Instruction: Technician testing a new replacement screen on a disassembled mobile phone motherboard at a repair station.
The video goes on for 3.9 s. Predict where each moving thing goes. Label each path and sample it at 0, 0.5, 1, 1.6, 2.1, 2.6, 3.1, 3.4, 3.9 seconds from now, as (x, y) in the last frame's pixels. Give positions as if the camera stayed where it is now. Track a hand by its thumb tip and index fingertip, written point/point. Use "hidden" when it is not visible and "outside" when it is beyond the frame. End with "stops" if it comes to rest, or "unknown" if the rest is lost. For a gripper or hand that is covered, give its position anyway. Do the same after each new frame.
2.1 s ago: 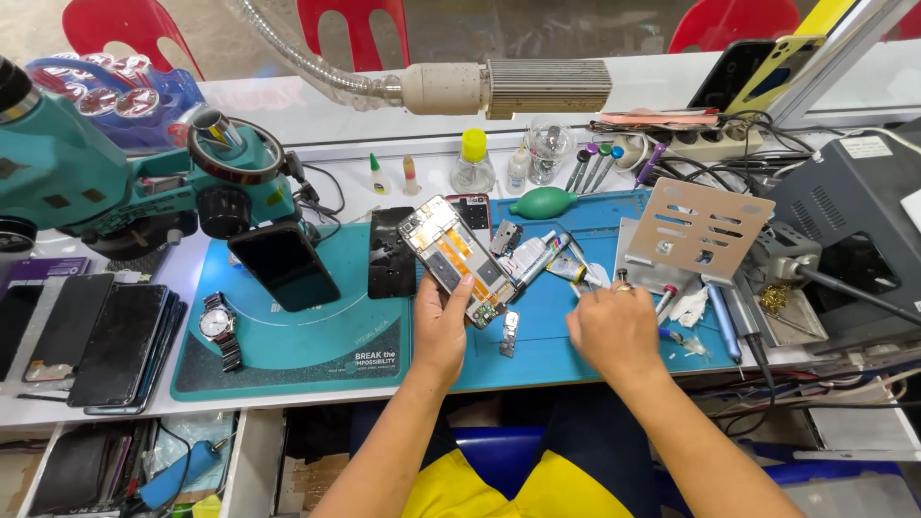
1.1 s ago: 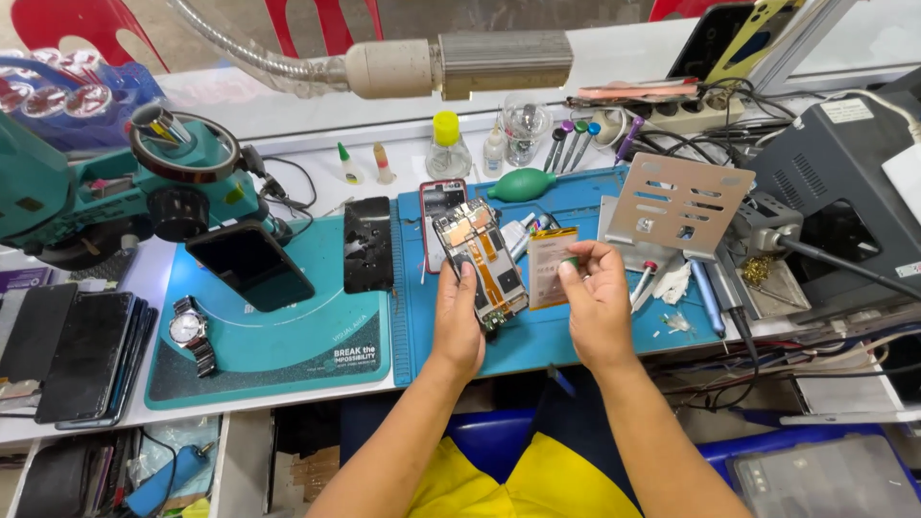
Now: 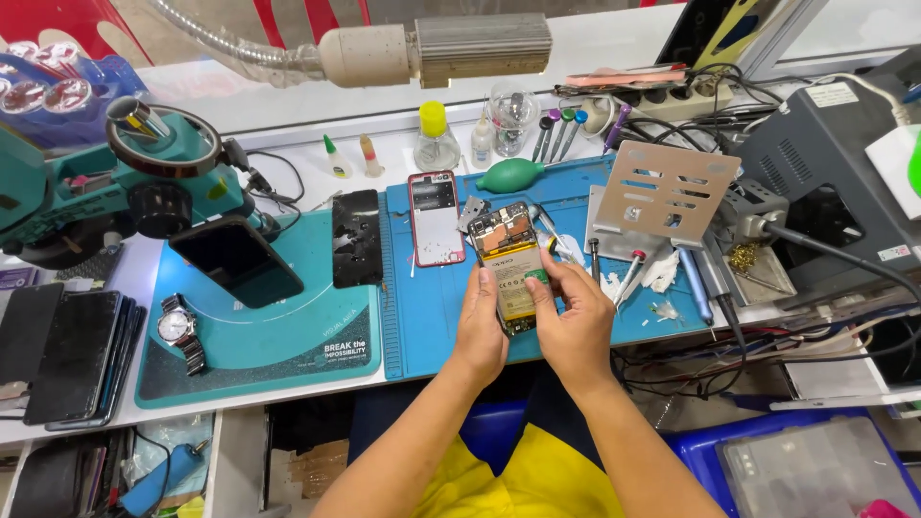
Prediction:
disassembled smartphone with black screen: (511, 268) (527, 277) (523, 279) (523, 284) (524, 285) (520, 291) (528, 295) (531, 296) (535, 299)
silver phone battery with yellow edges: (520, 282) (531, 291) (527, 293) (525, 296) (522, 298) (519, 303) (526, 310) (529, 310) (534, 314)
left hand: (484, 274)/(499, 248) (519, 279)/(529, 256) (519, 286)/(526, 257) (513, 283)/(524, 258) (517, 286)/(525, 264) (511, 290)/(524, 271) (521, 295)/(532, 273) (523, 296)/(537, 276) (527, 301)/(541, 280)
right hand: (531, 277)/(542, 250) (548, 273)/(565, 240) (551, 257)/(550, 255) (560, 258)/(554, 256) (557, 260)/(565, 241) (549, 264)/(541, 244) (545, 272)/(548, 272) (548, 274)/(548, 269) (559, 282)/(570, 251)

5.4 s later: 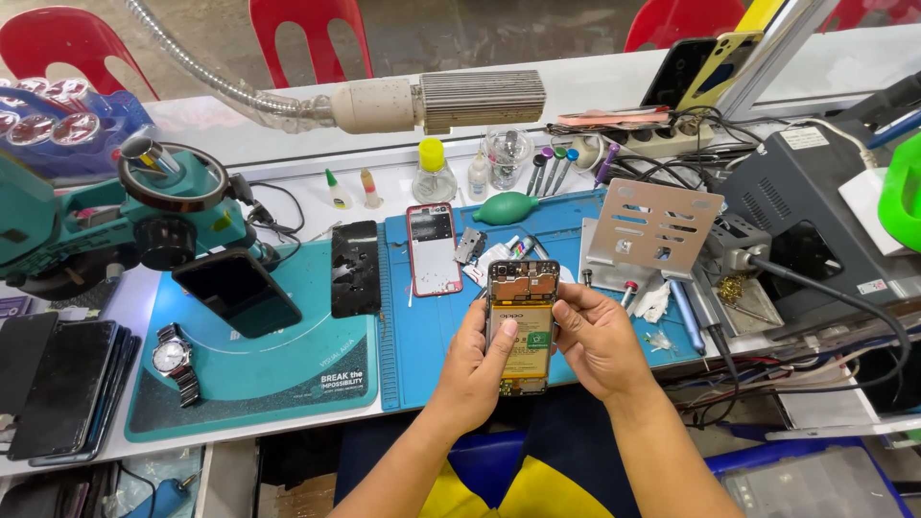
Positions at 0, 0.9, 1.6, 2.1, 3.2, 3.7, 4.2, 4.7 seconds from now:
disassembled smartphone with black screen: (521, 325) (522, 329) (518, 327) (505, 332) (449, 305) (459, 302) (460, 297) (449, 291)
silver phone battery with yellow edges: (521, 340) (522, 344) (519, 341) (507, 342) (453, 309) (463, 305) (465, 302) (452, 292)
gray charging cable: hidden hidden hidden hidden (810, 393) (805, 400) (741, 434) (669, 437)
left hand: (512, 323)/(521, 301) (515, 329)/(520, 306) (511, 332)/(516, 308) (492, 327)/(496, 301) (443, 302)/(440, 273) (453, 300)/(452, 275) (453, 295)/(455, 274) (448, 290)/(443, 263)
right hand: (557, 305)/(540, 287) (548, 301)/(544, 293) (543, 304)/(541, 288) (557, 374)/(559, 322) (774, 399)/(780, 383) (751, 408)/(760, 410) (655, 462)/(659, 456) (655, 471)/(652, 476)

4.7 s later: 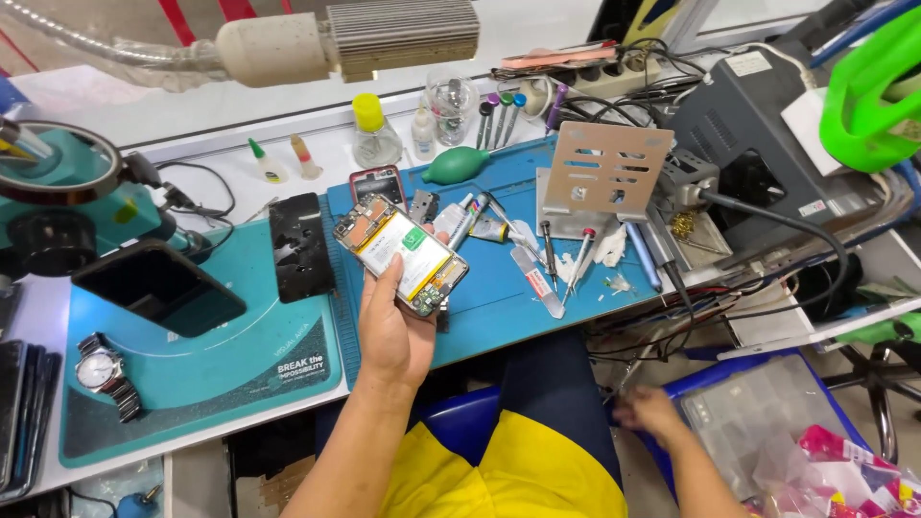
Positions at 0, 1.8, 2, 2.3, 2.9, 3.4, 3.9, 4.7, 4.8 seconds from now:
gray charging cable: (633, 371) hidden (630, 377) (591, 407) (510, 334) (549, 340) (493, 306) (464, 286) (467, 284)
left hand: (400, 257)/(393, 229) (387, 250)/(396, 234) (406, 267)/(413, 247) (403, 259)/(403, 239) (378, 251)/(386, 230) (399, 251)/(406, 235) (440, 279)/(410, 235) (434, 280)/(402, 238) (436, 280)/(401, 241)

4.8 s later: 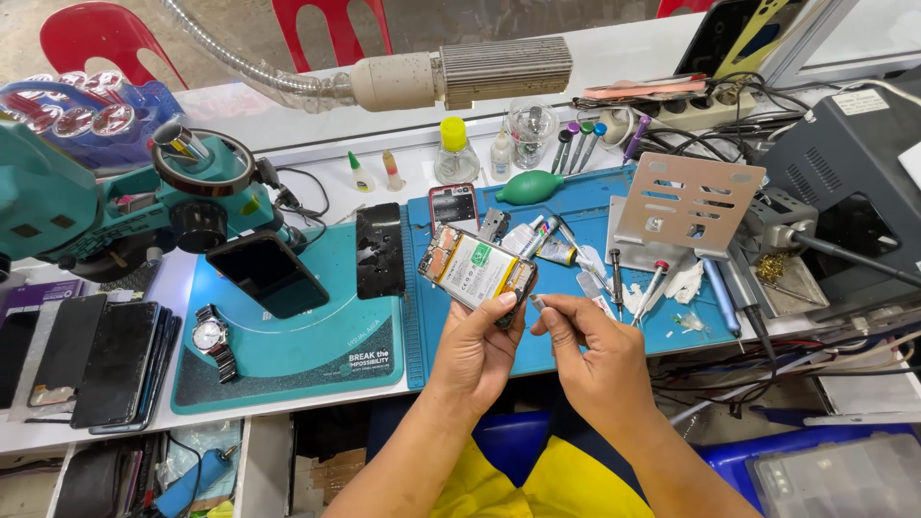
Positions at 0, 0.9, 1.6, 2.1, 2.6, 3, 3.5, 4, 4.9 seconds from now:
disassembled smartphone with black screen: (478, 270) (479, 269) (478, 262) (488, 277) (500, 298) (511, 278) (520, 279) (522, 279) (522, 267)
silver phone battery with yellow edges: (481, 272) (482, 270) (485, 271) (503, 284) hidden hidden hidden hidden hidden
gray charging cable: (541, 307) (532, 310) (619, 427) (652, 425) (685, 422) (588, 392) (592, 399) (594, 403) (581, 393)
left hand: (510, 300)/(479, 259) (512, 299)/(484, 256) (530, 309)/(488, 262) (533, 338)/(506, 272) (467, 281)/(466, 268) (488, 260)/(482, 258) (494, 262)/(487, 259) (498, 261)/(489, 259) (530, 307)/(508, 262)
right hand: (547, 319)/(539, 304) (539, 316)/(525, 310) (550, 321)/(535, 316) (540, 323)/(531, 291) (541, 349)/(538, 321) (536, 323)/(529, 312) (538, 325)/(531, 310) (540, 328)/(534, 315) (537, 319)/(532, 294)

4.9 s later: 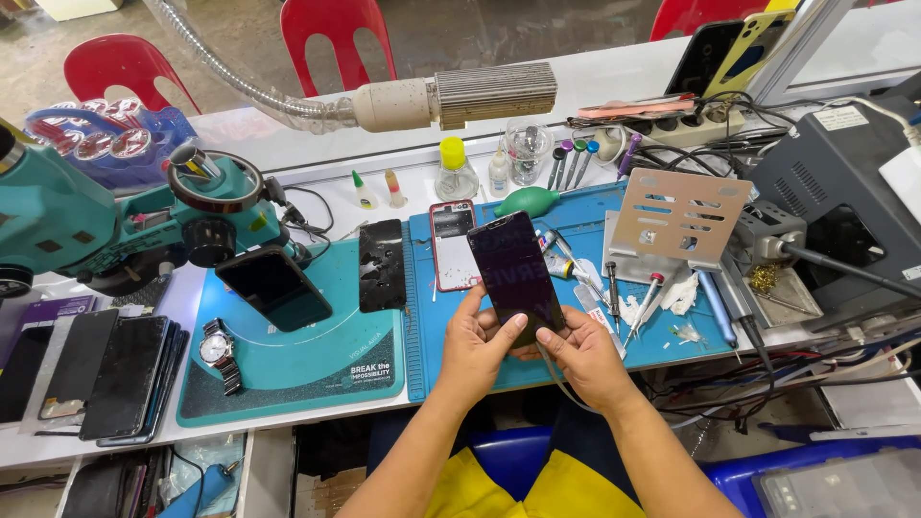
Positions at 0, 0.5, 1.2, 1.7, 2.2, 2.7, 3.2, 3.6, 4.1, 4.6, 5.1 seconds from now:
disassembled smartphone with black screen: (517, 279) (518, 276) (493, 265) (473, 262) (474, 258) (488, 262) (509, 263) (511, 262) (507, 263) (517, 261) (521, 267)
gray charging cable: (576, 401) (609, 411) (568, 375) (546, 359) (593, 400) (568, 386) (673, 427) (681, 420) (652, 409) (657, 416) (649, 413)
blue pen-shaped tool: hidden hidden hidden hidden (519, 430) (555, 316) (566, 320) (575, 323) (586, 327) stops
left hand: (524, 318)/(503, 274) (524, 315)/(493, 269) (499, 303)/(478, 258) (480, 297)/(462, 258) (486, 294)/(463, 254) (504, 299)/(479, 258) (526, 304)/(499, 262) (525, 313)/(491, 271) (525, 306)/(496, 260) (535, 307)/(505, 259) (537, 310)/(505, 260)
right hand: (532, 330)/(527, 306) (546, 455)/(531, 458) (476, 339)/(478, 308) (468, 437)/(471, 416) (539, 441)/(553, 441) (573, 309)/(557, 300) (553, 324)/(545, 330) (555, 323)/(554, 326) (815, 257)/(871, 226) (855, 181)/outside outside

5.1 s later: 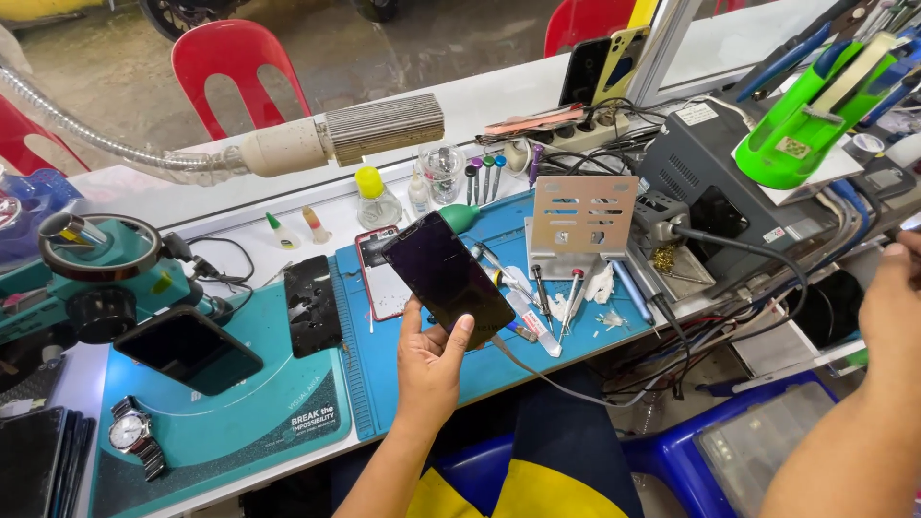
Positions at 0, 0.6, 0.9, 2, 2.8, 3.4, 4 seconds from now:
disassembled smartphone with black screen: (448, 281) (455, 272) (446, 275) (428, 268) (444, 276) (448, 271) (464, 278)
gray charging cable: (583, 397) (548, 368) (522, 380) (616, 416) (617, 421) (603, 396) (627, 395)
left hand: (468, 320)/(433, 276) (475, 315)/(441, 269) (467, 316)/(432, 272) (454, 308)/(417, 265) (464, 318)/(432, 274) (468, 313)/(439, 269) (480, 323)/(463, 284)
right hand: (896, 253)/(897, 243) (568, 373)/(560, 329) (521, 383)/(510, 382) (647, 453)/(648, 425) (839, 232)/(840, 243) (853, 292)/(850, 288) (509, 341)/(513, 325)

